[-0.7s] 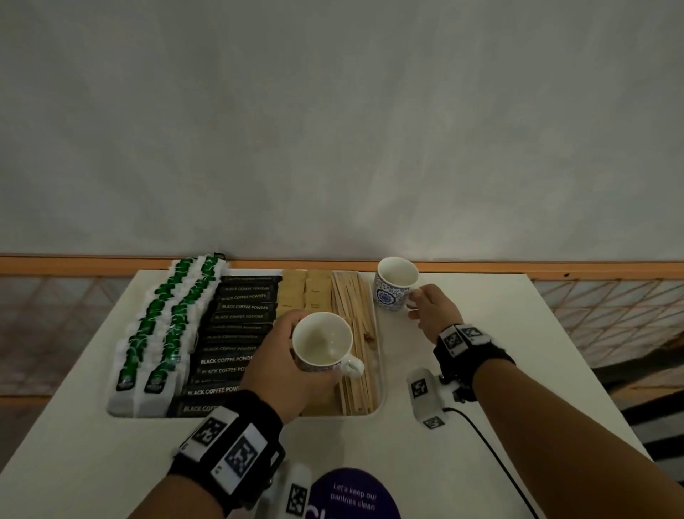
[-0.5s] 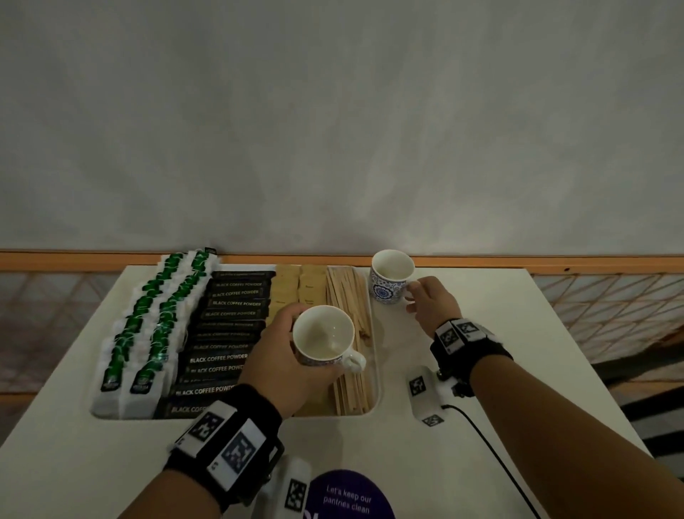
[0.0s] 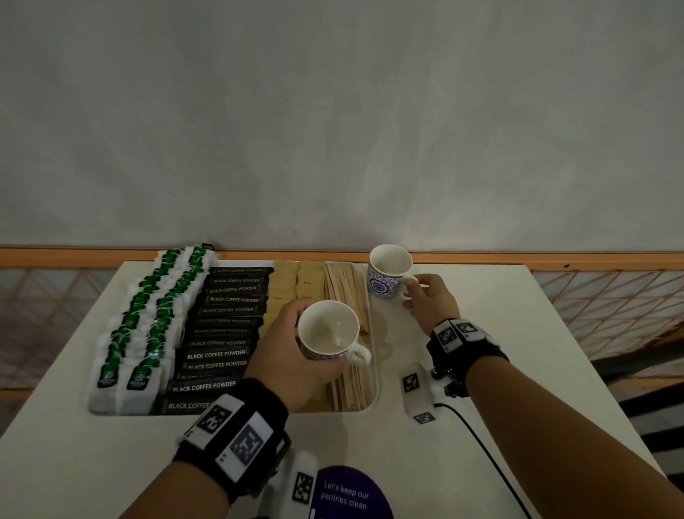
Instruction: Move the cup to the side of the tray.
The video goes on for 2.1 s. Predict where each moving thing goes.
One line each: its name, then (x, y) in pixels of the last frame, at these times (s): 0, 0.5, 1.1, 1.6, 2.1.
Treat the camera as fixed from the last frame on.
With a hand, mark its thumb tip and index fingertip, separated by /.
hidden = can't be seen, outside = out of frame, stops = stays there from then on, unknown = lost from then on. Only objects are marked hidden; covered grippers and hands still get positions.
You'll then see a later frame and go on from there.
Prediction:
blue and white patterned cup: (329, 333) (344, 325) (402, 314) (400, 318) (399, 320)
left hand: (351, 362)/(323, 303) (373, 352)/(339, 300) (405, 330)/(391, 290) (385, 335)/(391, 299) (367, 275)/(378, 255)
right hand: (408, 277)/(412, 280) (407, 310)/(405, 306) (431, 321)/(425, 322) (423, 329)/(421, 330) (414, 336)/(425, 323)

